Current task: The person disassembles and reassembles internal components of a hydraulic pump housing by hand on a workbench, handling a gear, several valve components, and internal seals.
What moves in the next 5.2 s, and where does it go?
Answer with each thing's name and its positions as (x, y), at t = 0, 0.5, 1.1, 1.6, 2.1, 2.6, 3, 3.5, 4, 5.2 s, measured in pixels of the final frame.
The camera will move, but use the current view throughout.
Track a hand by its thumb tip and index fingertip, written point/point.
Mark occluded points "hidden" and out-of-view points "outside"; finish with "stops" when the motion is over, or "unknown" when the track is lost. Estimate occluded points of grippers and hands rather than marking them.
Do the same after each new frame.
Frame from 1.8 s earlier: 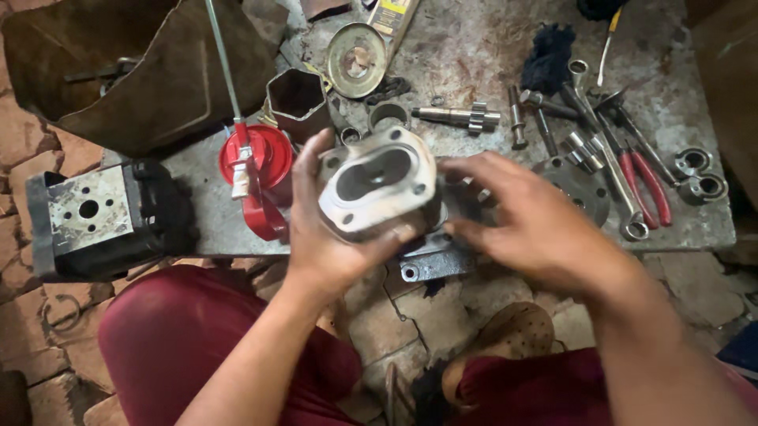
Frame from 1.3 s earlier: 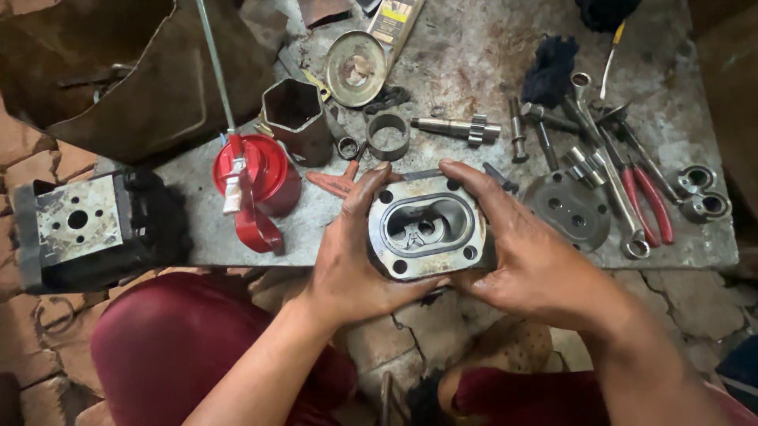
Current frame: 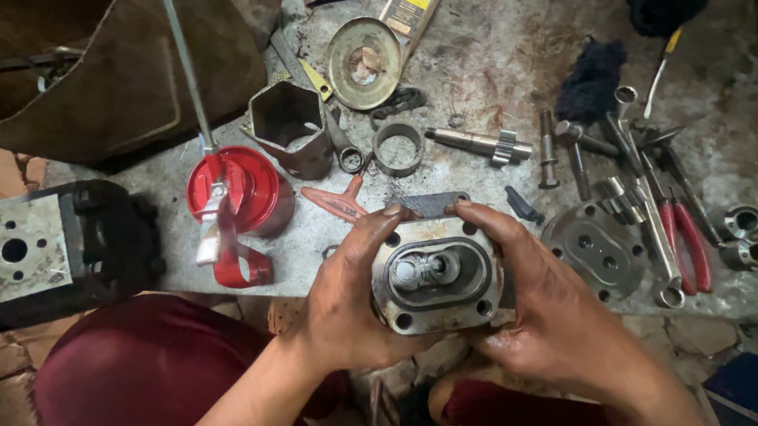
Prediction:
metal pump housing with oval bore: (437, 275) (434, 270) (439, 267) (435, 264) (416, 270) (432, 262) (435, 267) (443, 267) (424, 288) (433, 305)
dark pump mounting flange: (436, 207) (436, 207) (436, 207) (436, 207) (436, 207) (436, 207) (436, 207) (436, 207) (425, 332) (422, 273)
figure-eight bearing block: (426, 270) (426, 270) (426, 270) (426, 270) (426, 270) (426, 270) (426, 270) (426, 270) (416, 276) (415, 327)
left hand: (446, 327)/(393, 215) (449, 329)/(385, 205) (444, 327)/(398, 204) (452, 324)/(404, 202) (451, 322)/(401, 193) (450, 324)/(400, 195) (436, 323)/(383, 186) (393, 327)/(396, 313) (412, 322)/(426, 309) (352, 311)/(415, 286)
right hand: (462, 332)/(466, 206) (463, 336)/(460, 202) (468, 336)/(469, 198) (473, 325)/(471, 190) (415, 155)/(421, 168) (438, 161)/(441, 152) (434, 346)/(439, 187) (485, 359)/(526, 188) (424, 358)/(420, 223) outside/(456, 288)

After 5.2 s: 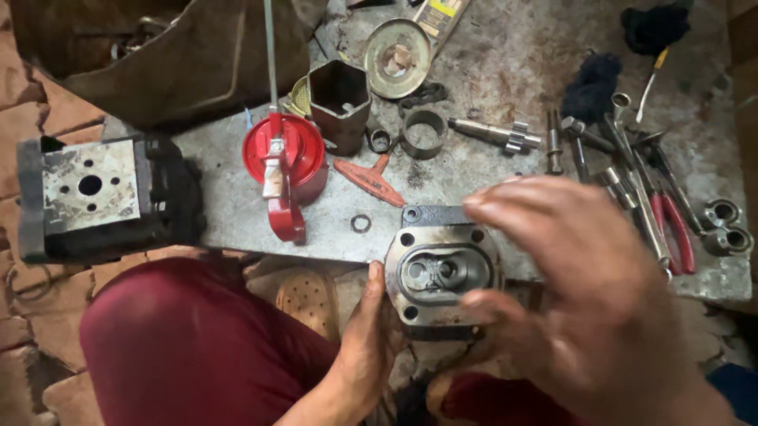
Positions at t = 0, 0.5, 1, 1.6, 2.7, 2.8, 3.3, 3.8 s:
metal pump housing with oval bore: (443, 275) (438, 292) (474, 275) (543, 297) (546, 282) (544, 281) (517, 273) (465, 251)
dark pump mounting flange: (441, 227) (435, 227) (414, 265) (463, 272) (453, 260) (451, 259) (440, 269) (413, 256)
figure-eight bearing block: (434, 272) (434, 285) (451, 285) (483, 287) (477, 276) (474, 277) (455, 270) hidden
left hand: (373, 269)/(427, 258) (373, 272)/(415, 257) (387, 276)/(401, 261) (455, 283)/(438, 300) (448, 267)/(437, 278) (444, 267)/(439, 273) (432, 250)/(425, 267) (385, 221)/(382, 247)
right hand: (455, 327)/(478, 208) (463, 347)/(440, 224) (458, 341)/(484, 208) (504, 350)/(588, 234) (510, 341)/(578, 213) (507, 340)/(575, 211) (487, 330)/(554, 196) (441, 301)/(500, 200)

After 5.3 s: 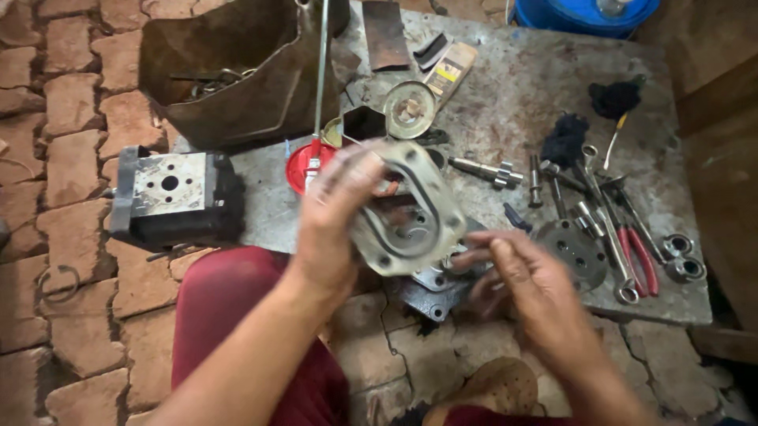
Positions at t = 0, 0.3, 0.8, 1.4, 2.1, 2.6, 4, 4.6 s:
metal pump housing with oval bore: (403, 209) (369, 173) (399, 224) (398, 218) (398, 218) (411, 224) (304, 208) (333, 219)
figure-eight bearing block: (448, 258) (442, 248) (448, 254) (453, 260) (472, 248) (451, 228) (427, 240) (432, 241)
left hand: (366, 164)/(387, 145) (327, 124)/(341, 89) (370, 171)/(370, 137) (346, 162)/(365, 144) (348, 167)/(363, 153) (385, 184)/(382, 165) (216, 148)/(294, 135) (245, 151)/(322, 143)
right hand: (505, 241)/(472, 238) (449, 275)/(468, 236) (438, 282)/(448, 242) (436, 270)/(457, 234) (449, 259)/(467, 230) (430, 241)/(458, 205) (410, 253)/(432, 224) (421, 258)/(430, 221)

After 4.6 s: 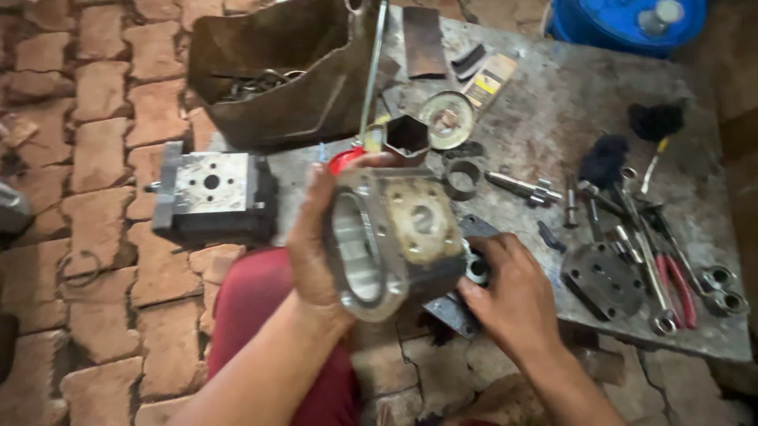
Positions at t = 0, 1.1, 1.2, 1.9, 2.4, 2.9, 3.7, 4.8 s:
metal pump housing with oval bore: (393, 240) (432, 258) (443, 262) (470, 267) (464, 264) (465, 263) (471, 268) (476, 266)
figure-eight bearing block: (475, 264) (525, 254) (531, 261) (518, 286) (490, 272) (479, 267) (482, 272) (471, 276)
left hand: (314, 168)/(385, 162) (382, 190)/(420, 186) (401, 199)/(428, 193) (462, 225)/(456, 212) (457, 221)/(446, 208) (449, 221)/(441, 210) (448, 222)/(440, 210) (431, 218)/(436, 204)
right hand: (461, 280)/(471, 242) (557, 241)/(522, 240) (566, 248)/(526, 244) (524, 283)/(501, 267) (489, 285)/(489, 265) (472, 283)/(490, 253) (458, 285)/(504, 250) (512, 289)/(534, 260)

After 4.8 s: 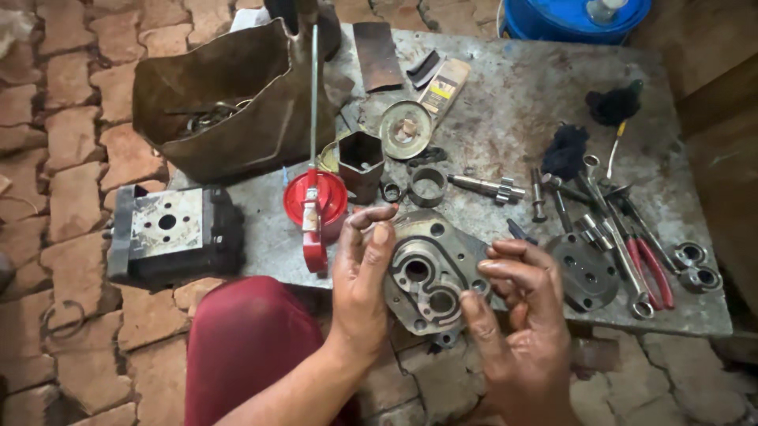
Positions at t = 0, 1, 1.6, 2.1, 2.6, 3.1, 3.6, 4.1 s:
metal pump housing with oval bore: (432, 275) (436, 265) (450, 263) (456, 267) (464, 259) (483, 266) (499, 274) (452, 252)
figure-eight bearing block: (429, 285) (431, 286) (436, 309) (445, 310) (451, 301) (477, 302) (498, 306) (494, 275)
left hand: (381, 231)/(388, 216) (377, 236)/(385, 212) (389, 255)/(398, 212) (391, 269)/(396, 222) (395, 262)/(405, 213) (465, 303)/(429, 215) (444, 300)/(438, 214) (427, 248)/(462, 218)
right hand: (466, 296)/(486, 263) (424, 318)/(466, 277) (476, 306)/(450, 260) (495, 305)/(456, 248) (502, 329)/(486, 235) (507, 317)/(511, 238) (533, 301)/(509, 231) (507, 296)/(518, 237)

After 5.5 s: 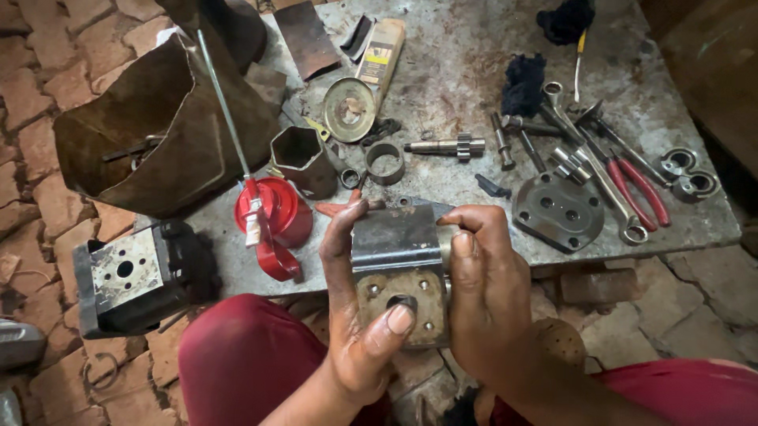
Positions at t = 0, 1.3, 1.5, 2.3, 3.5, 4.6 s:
metal pump housing with oval bore: (399, 275) (369, 237) (414, 227) (408, 240) (430, 236) (415, 251)
figure-eight bearing block: (448, 246) (405, 223) (428, 213) (408, 240) (475, 255) (456, 223)
left hand: (405, 312)/(355, 205) (337, 266)/(318, 181) (372, 275)/(357, 186) (399, 269)/(365, 196) (433, 299)/(397, 209) (413, 280)/(376, 201)
right hand: (463, 236)/(446, 221) (455, 251)/(408, 220) (485, 228)/(440, 191) (437, 275)/(446, 191) (455, 274)/(487, 221) (464, 212)/(458, 224)

